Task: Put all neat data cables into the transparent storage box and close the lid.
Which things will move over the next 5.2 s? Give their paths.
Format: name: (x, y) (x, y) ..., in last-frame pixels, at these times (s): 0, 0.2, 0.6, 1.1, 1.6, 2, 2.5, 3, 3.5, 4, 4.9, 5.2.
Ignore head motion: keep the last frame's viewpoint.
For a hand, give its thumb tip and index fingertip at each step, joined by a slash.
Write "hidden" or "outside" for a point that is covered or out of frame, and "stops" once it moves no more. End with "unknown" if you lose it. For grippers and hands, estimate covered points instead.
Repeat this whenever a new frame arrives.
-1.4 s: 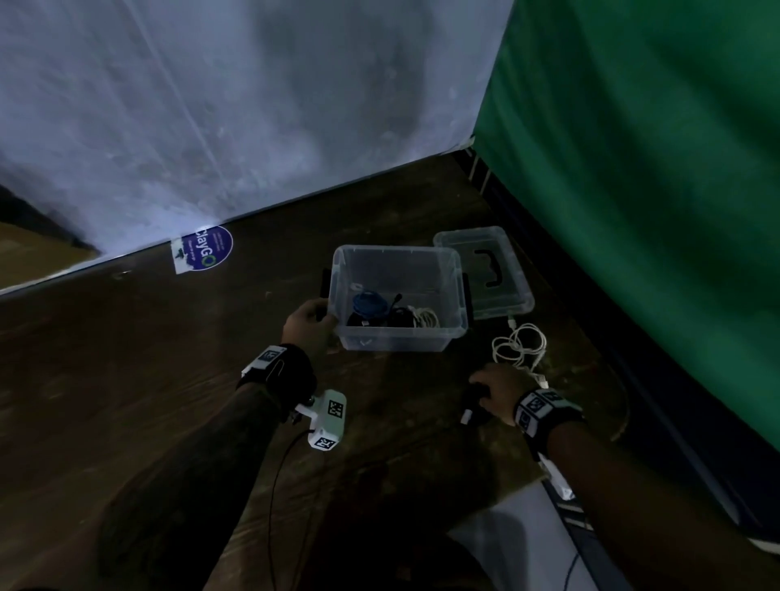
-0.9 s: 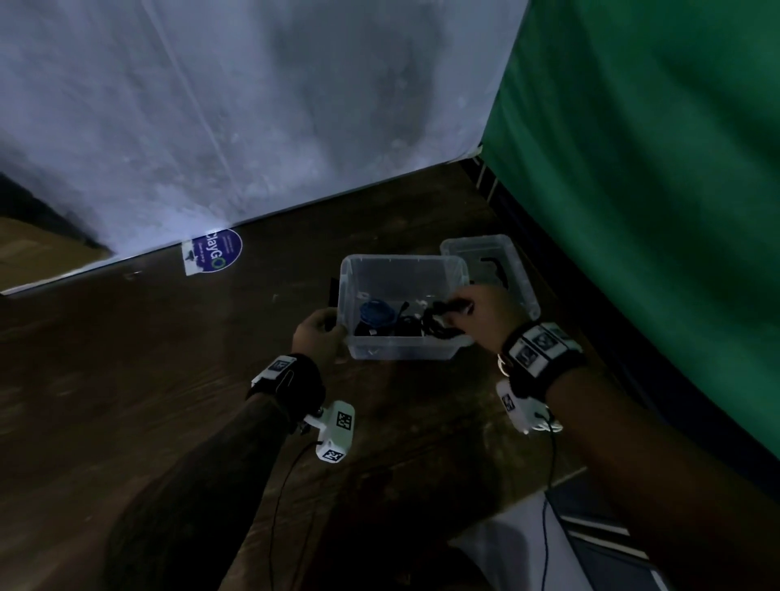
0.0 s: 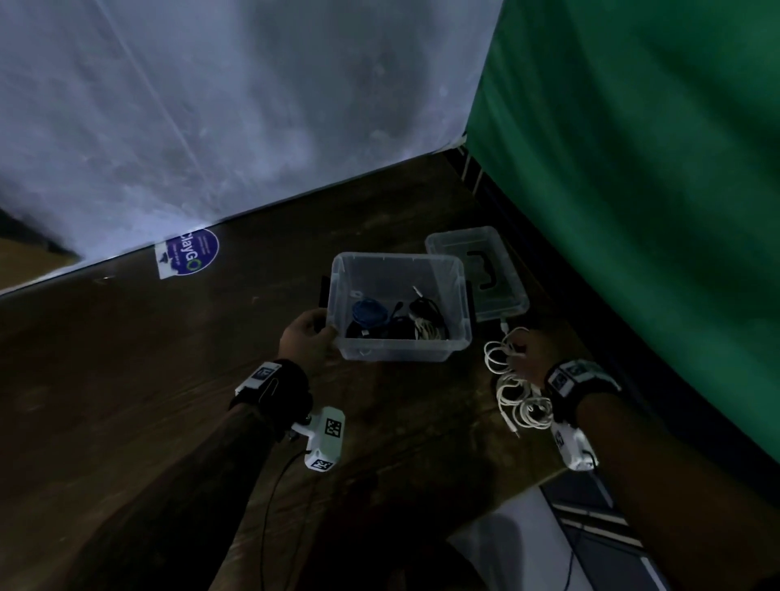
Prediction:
coiled white cable: (502, 353) (497, 356) (493, 355) (428, 284) (368, 324) stops
coiled white cable: (534, 411) (534, 411) (534, 411) (534, 411) (534, 411) (534, 411) (554, 373) (401, 319) stops
coiled white cable: (511, 394) (511, 394) (511, 394) (511, 394) (511, 394) (511, 394) (511, 394) (511, 394) (511, 394) (500, 391) (437, 317) (437, 317)
right hand: (509, 362)/(510, 349) (498, 368)/(495, 344) (506, 348)/(506, 345) (445, 280)/(444, 268) (403, 304)/(407, 300) (536, 400)/(544, 383) (555, 348)/(562, 353) (415, 306)/(417, 303) (512, 376)/(530, 356) (511, 386)/(520, 376) (500, 273)/(498, 262) (481, 334)/(484, 330)

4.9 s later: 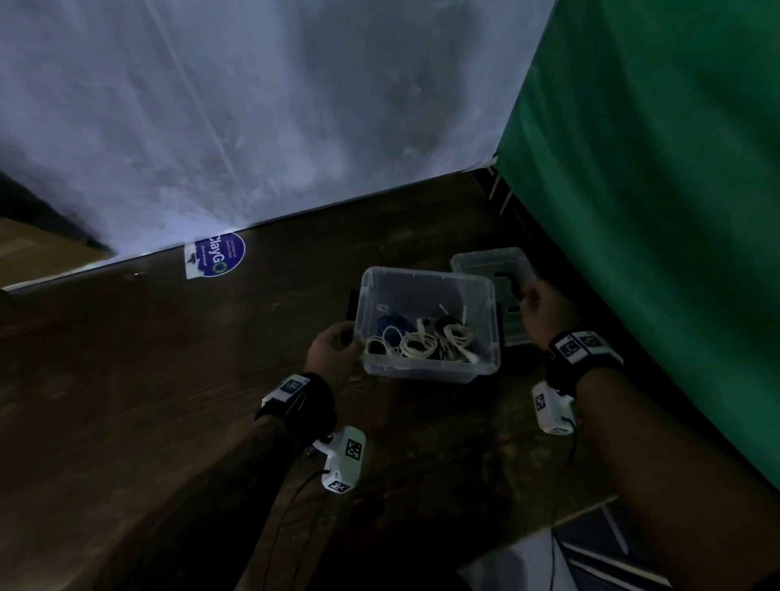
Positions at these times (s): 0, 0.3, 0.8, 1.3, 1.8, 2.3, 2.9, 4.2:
clear lid with black handle: (502, 292) (515, 301) (530, 371) (542, 380) (525, 397) (579, 372) (430, 330) (423, 313)
left hand: (362, 341)/(361, 327) (360, 340)/(360, 328) (362, 338)/(360, 326) (360, 339)/(360, 327) (360, 340)/(361, 328) (360, 340)/(361, 326) (344, 304)/(352, 313) (369, 331)/(355, 298)
right hand: (525, 300)/(523, 289) (500, 361)/(503, 357) (531, 369)/(544, 370) (520, 387)/(576, 364) (562, 398)/(567, 413) (620, 383)/(641, 379) (458, 288)/(469, 285) (481, 320)/(505, 303)

